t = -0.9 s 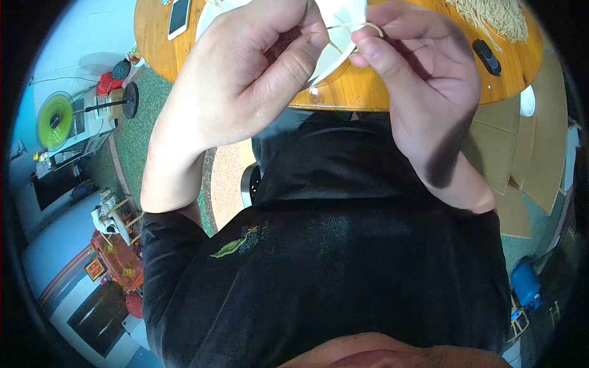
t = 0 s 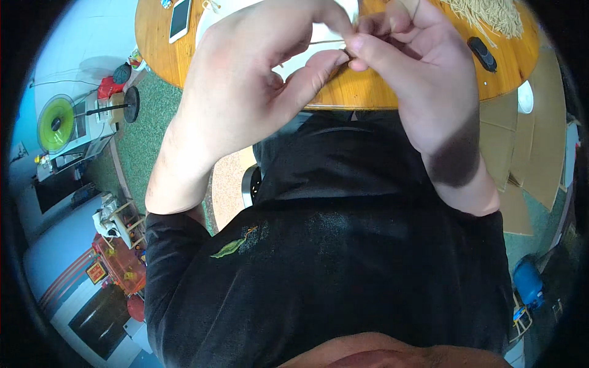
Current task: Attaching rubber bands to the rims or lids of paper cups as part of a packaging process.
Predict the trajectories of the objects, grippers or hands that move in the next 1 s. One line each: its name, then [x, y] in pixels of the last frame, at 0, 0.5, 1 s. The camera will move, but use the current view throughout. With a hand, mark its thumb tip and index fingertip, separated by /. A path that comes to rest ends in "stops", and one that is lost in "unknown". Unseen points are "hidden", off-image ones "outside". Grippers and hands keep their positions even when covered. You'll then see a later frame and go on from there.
beige rubber band: [344, 42] [376, 26] [366, 54]
left hand: [331, 44]/[331, 35] [338, 55]/[365, 40] [358, 69]/[372, 54]
right hand: [385, 55]/[419, 49] [382, 40]/[389, 22] [378, 64]/[421, 39]

